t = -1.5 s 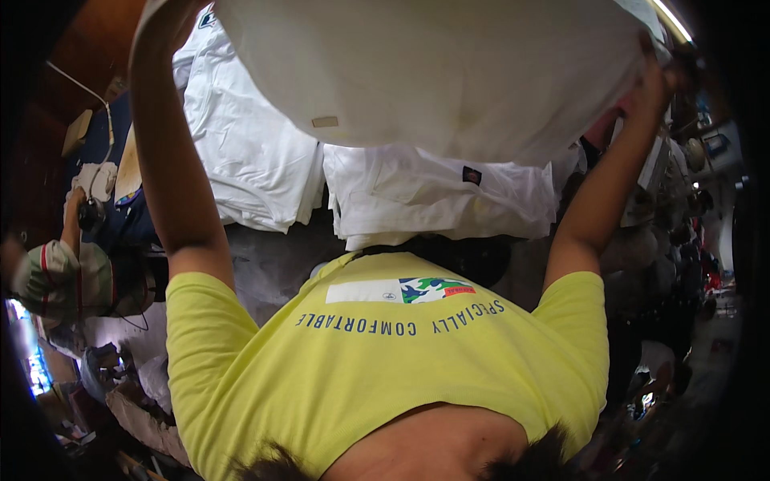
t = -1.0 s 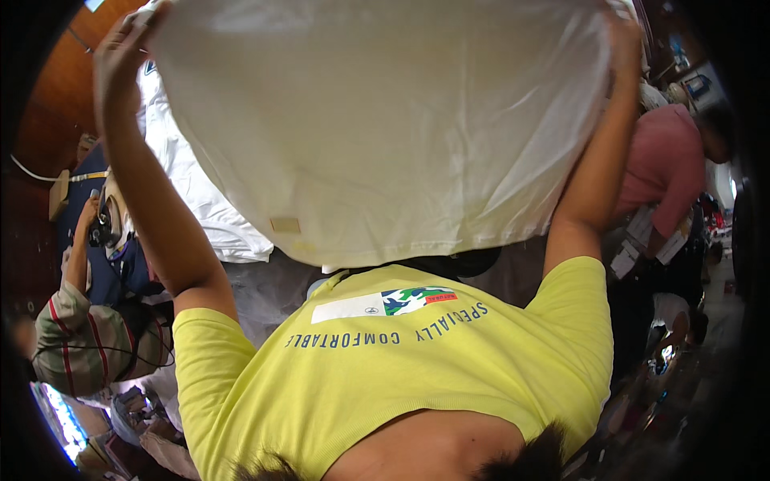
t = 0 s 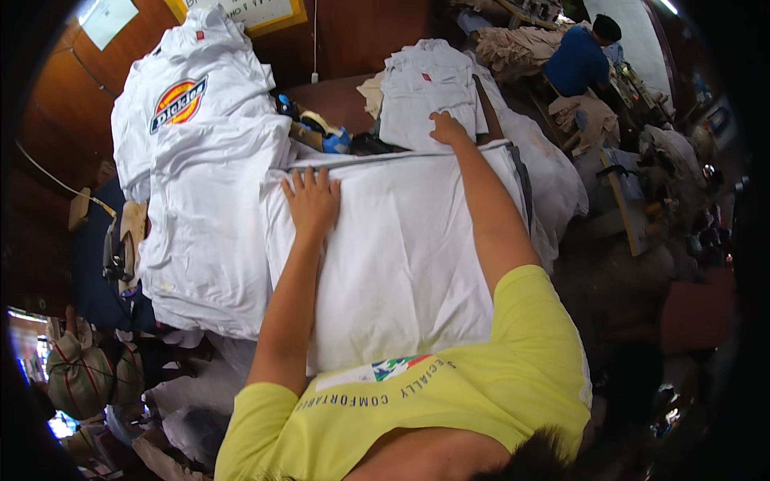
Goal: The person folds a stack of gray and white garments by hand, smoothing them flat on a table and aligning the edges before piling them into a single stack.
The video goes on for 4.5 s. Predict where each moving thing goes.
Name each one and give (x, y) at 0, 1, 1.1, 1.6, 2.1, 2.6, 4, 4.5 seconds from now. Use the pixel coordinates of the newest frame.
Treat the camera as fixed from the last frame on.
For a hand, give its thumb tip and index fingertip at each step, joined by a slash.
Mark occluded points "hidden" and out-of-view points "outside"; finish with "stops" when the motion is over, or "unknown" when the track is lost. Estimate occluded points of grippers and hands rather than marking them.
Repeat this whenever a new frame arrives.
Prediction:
white T-shirt with red tag: (427, 96) (424, 106) (429, 102) (427, 99) (501, 47) (365, 203) (225, 334) (176, 350)
left hand: (335, 183)/(322, 169) (334, 186)/(322, 172) (334, 185)/(322, 172) (338, 182)/(325, 170) (353, 183)/(334, 157) (330, 178)/(350, 154) (178, 326)/(200, 317) (151, 372)/(137, 351)
right hand: (434, 131)/(431, 119) (410, 107)/(412, 91) (394, 136)/(389, 120) (405, 131)/(403, 126) (562, 4)/outside (470, 157)/(442, 127) (199, 290)/(197, 279) (122, 344)/(127, 338)

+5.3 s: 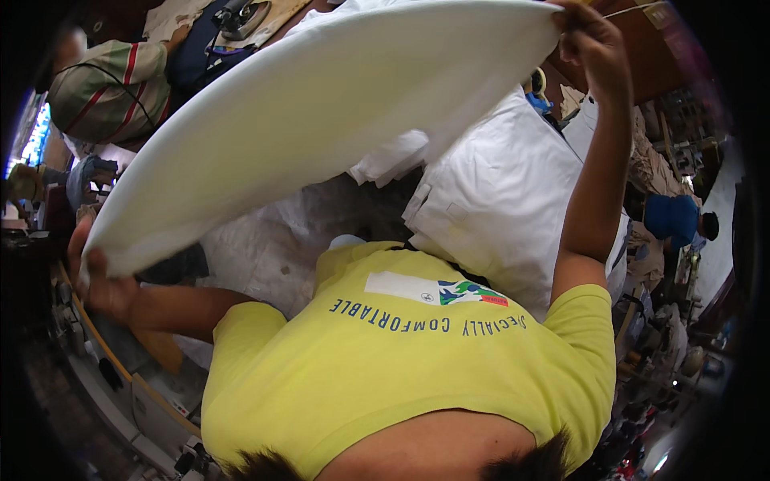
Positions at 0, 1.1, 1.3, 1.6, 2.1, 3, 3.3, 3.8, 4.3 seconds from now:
white T-shirt with red tag: (325, 114) (423, 61) stops
white T-shirt with black label: (580, 130) (580, 130) (580, 130) (580, 130) (605, 145) (599, 162) (668, 165) (535, 224) (536, 223)
left hand: (87, 251)/(83, 223) (385, 172)/(394, 155) (426, 154)/(437, 137) (508, 196)/(521, 188) (513, 197)/(525, 187) (560, 81)/(555, 78) (605, 44)/(627, 53) (416, 201)/(418, 182) (407, 188)/(402, 190)
right hand: (560, 23)/(547, 11) (551, 86)/(551, 81) (571, 137)/(573, 130) (573, 169)/(585, 153) (630, 145)/(628, 145) (689, 185)/(689, 183) (725, 252)/(726, 245) (563, 321)/(569, 316) (568, 317)/(580, 320)

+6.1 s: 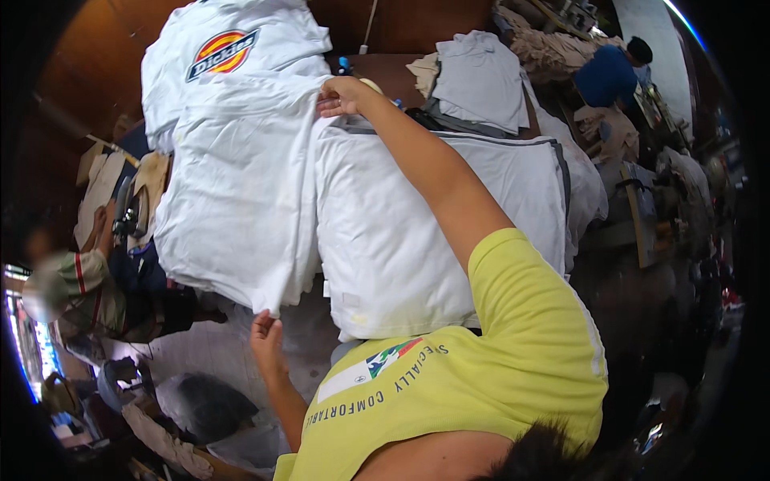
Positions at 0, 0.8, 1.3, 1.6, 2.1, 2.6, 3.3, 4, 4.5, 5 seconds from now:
white T-shirt with black label: (241, 192) (230, 268) stops
white T-shirt with yellow stickers: (479, 82) (484, 78) (428, 84) (450, 54) (395, 159) (418, 253) (447, 284) (450, 299) (529, 300) (422, 261)
left hand: (277, 323)/(265, 311) (316, 239)/(305, 222) (416, 37)/(428, 28) unknown
right hand: (318, 88)/(318, 92) (491, 69)/(492, 69) (435, 74)/(443, 47) (457, 32)/(468, 28) (569, 30)/(565, 25) (552, 313)/(548, 302) (474, 350)/(464, 322) (450, 410)/(441, 402) (586, 400)/(585, 405) (685, 204)/(702, 191)

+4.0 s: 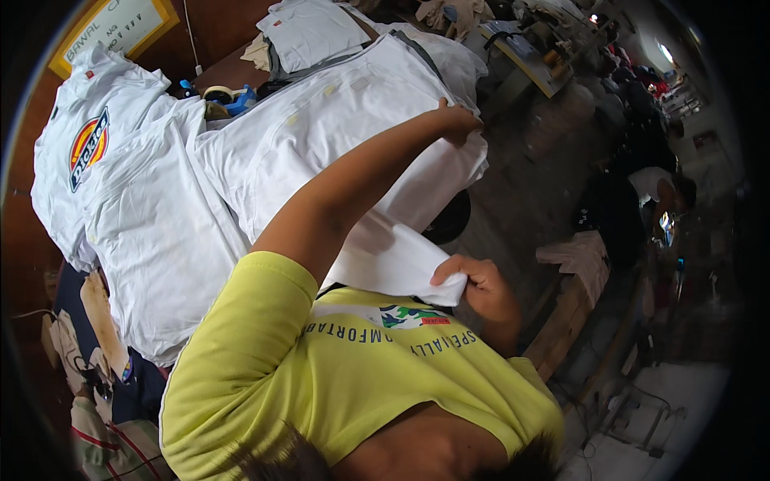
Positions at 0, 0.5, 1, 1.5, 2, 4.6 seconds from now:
white T-shirt with yellow stickers: (391, 210) (442, 147) (320, 176) (335, 169) (322, 191) (322, 191)
white T-shirt with red tag: (310, 32) (310, 32) (310, 32) (310, 32) (310, 32) (168, 247)
left hand: (460, 143)/(481, 131) outside (88, 141)/(95, 127) (207, 169)/(187, 168) (233, 149)/(222, 141) (224, 254)/(207, 243)
right hand: (453, 283)/(435, 277) (565, 185)/(568, 191) outside (396, 39)/(394, 31) (315, 71)/(310, 59) (190, 112)/(185, 101)

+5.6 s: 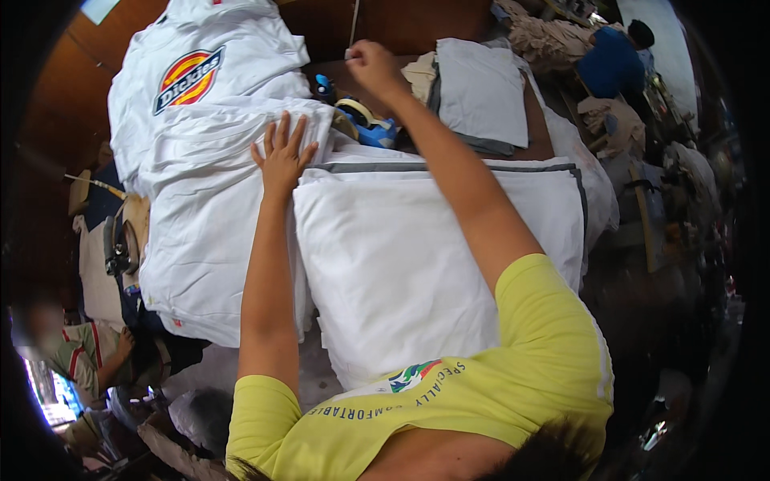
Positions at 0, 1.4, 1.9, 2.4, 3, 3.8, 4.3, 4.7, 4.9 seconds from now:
white T-shirt: (481, 94) (532, 83) (591, 275) (447, 386) (447, 269) stops
gray T-shirt: hidden (521, 200) (521, 200) (521, 200) (521, 200) (522, 96) outside outside outside
left hand: (314, 146)/(300, 120) (437, 107)/(400, 47) (338, 150)/(322, 125) (145, 196)/(158, 137) (396, 189)/(388, 164) (402, 197)/(387, 170) (494, 246)/(517, 190) (213, 129)/(239, 70) (541, 174)/(574, 94)

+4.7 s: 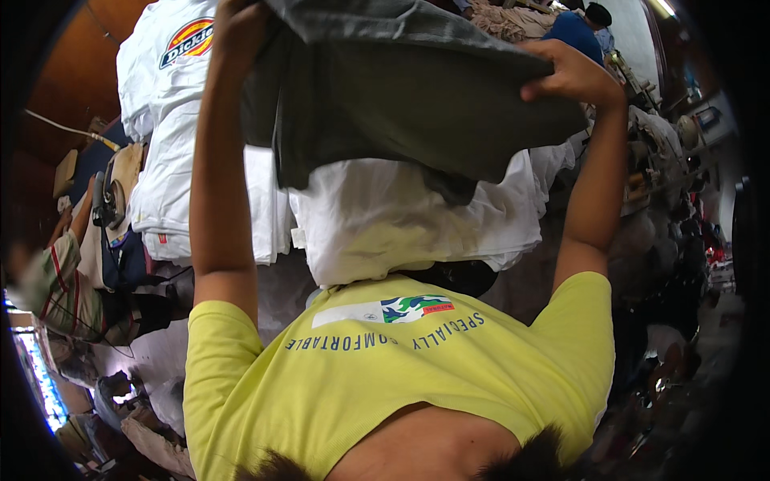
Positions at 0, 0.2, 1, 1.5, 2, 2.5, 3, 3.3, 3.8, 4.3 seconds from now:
gray T-shirt: (403, 90) (368, 187) (401, 266) (368, 226) (402, 188) (419, 182) (408, 179) stops
left hand: (273, 4)/outside outside (360, 158)/(371, 126) (275, 88)/(274, 82) (292, 109)/(289, 98) (292, 110)/(294, 102) (347, 102)/(341, 91) (347, 104)/(338, 98) (385, 94)/(384, 80) (410, 96)/(412, 70)
right hand: (517, 88)/(507, 60) (400, 53)/outside unknown

